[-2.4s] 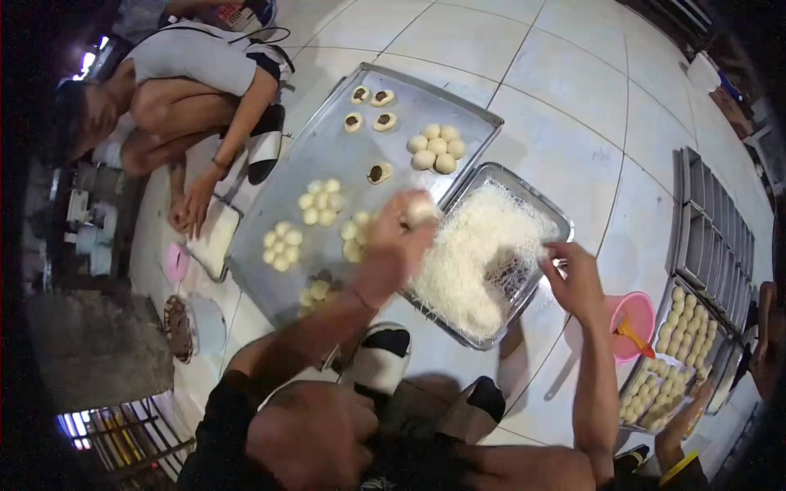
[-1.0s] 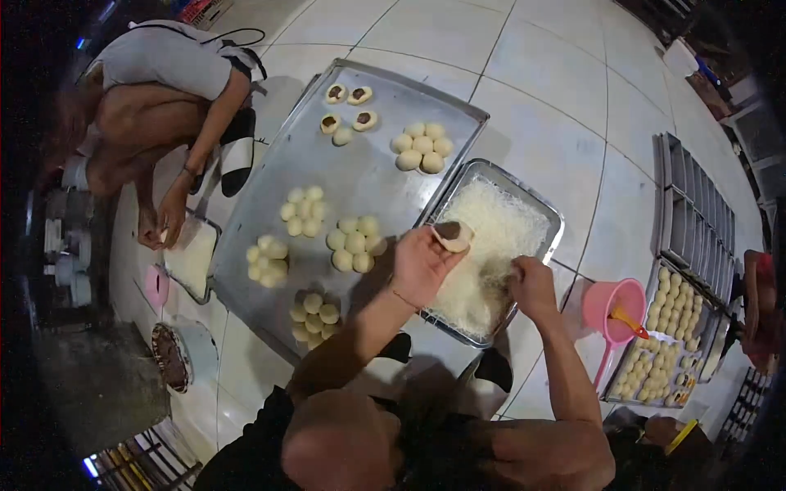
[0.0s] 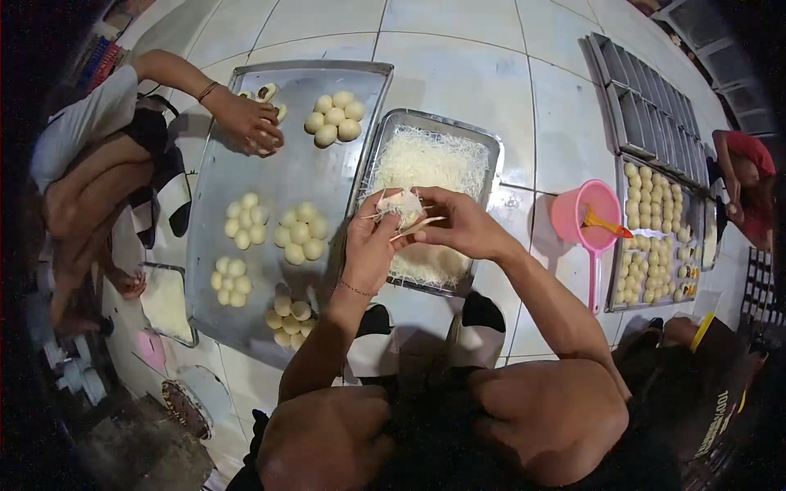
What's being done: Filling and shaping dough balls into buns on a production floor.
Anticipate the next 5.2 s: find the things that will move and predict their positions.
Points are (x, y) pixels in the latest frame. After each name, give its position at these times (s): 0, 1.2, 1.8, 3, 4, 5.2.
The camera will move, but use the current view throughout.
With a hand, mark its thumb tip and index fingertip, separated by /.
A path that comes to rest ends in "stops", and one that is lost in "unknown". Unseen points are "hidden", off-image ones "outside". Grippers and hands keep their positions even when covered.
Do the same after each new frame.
chocolate-filled dough piece: (402, 209) (415, 208) (408, 215) (257, 151) stops
chocolate-filled dough piece: (243, 131) (243, 131) (243, 131) (251, 127) (407, 210) (404, 212)
left hand: (394, 217)/(393, 192) (407, 225)/(396, 186) (396, 212)/(413, 200) (239, 134)/(238, 129) (410, 215)/(410, 191) (404, 215)/(390, 179)
right hand: (433, 221)/(419, 201) (424, 223)/(428, 218) (412, 214)/(413, 209) (464, 206)/(458, 189) (430, 224)/(423, 200) (430, 213)/(425, 191)

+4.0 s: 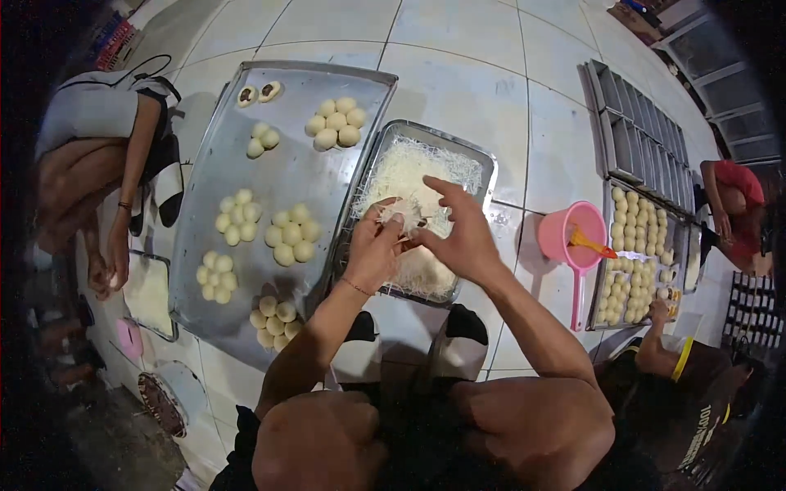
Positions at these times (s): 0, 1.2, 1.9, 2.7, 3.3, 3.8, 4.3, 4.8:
chocolate-filled dough piece: (399, 218) (399, 219) (398, 224) (245, 139) stops
chocolate-filled dough piece: (247, 95) (247, 95) (247, 95) (247, 95) (237, 77) (375, 196) (396, 200) (397, 203)
left hand: (401, 224)/(403, 200) (397, 222)/(385, 187) (399, 215)/(409, 202) (247, 143)/(237, 136) (237, 88)/(239, 83) (344, 185)/(370, 186) (397, 204)/(401, 191) (385, 212)/(387, 184)
right hand: (420, 234)/(415, 210) (424, 221)/(421, 200) (417, 218)/(414, 214) (423, 221)/(419, 203) (438, 245)/(432, 225) (448, 218)/(447, 205) (413, 210)/(412, 191) (416, 220)/(410, 194)

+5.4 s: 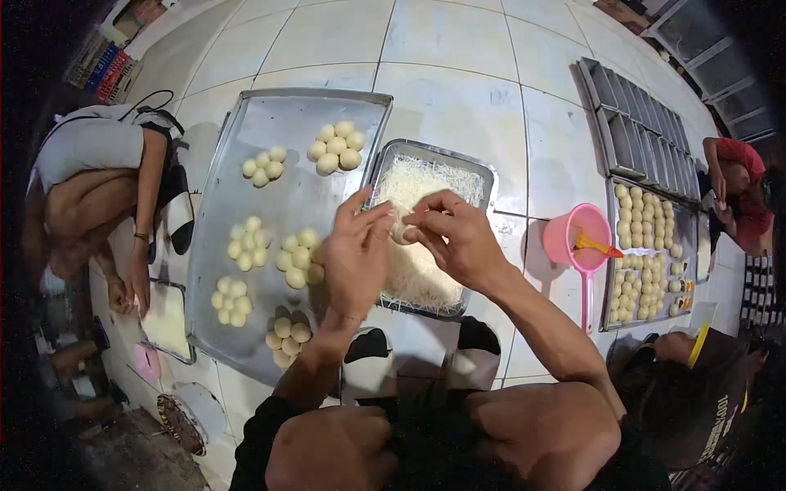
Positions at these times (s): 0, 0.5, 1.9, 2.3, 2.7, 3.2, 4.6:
chocolate-filled dough piece: (402, 226) (402, 226) (262, 160) hidden hidden hidden hidden
cluster of dough balls: (336, 146) (336, 146) (336, 146) (338, 149) (317, 118) (322, 134) (327, 129)
cluster of dough balls: (301, 258) (301, 258) (301, 258) (301, 258) (301, 258) (301, 258) (298, 226)
left hand: (390, 233)/(372, 195) (392, 237)/(383, 200) (267, 151)/(273, 140) (310, 132)/(316, 123) (309, 119)/(311, 117) (301, 120)/(305, 124) (281, 222)/(279, 215)
right hand: (415, 236)/(407, 216) (415, 229)/(410, 217) (428, 212)/(420, 204) (355, 131)/(365, 125) (327, 118)/(331, 115) (316, 112)/(318, 113) (300, 211)/(304, 203)

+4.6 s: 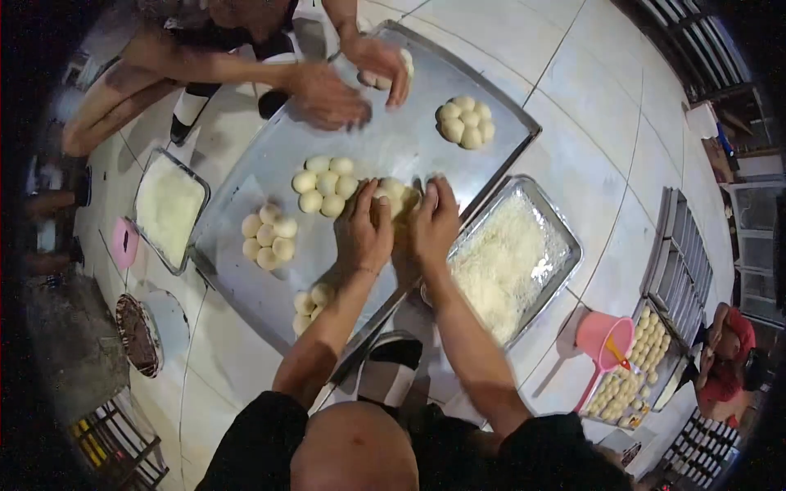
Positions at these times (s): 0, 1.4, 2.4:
left hand: (379, 186)/(375, 174) (270, 302)/(270, 289) (269, 338)/(254, 330)
right hand: (412, 188)/(414, 181) (287, 286)/(283, 275) (316, 311)/(295, 282)

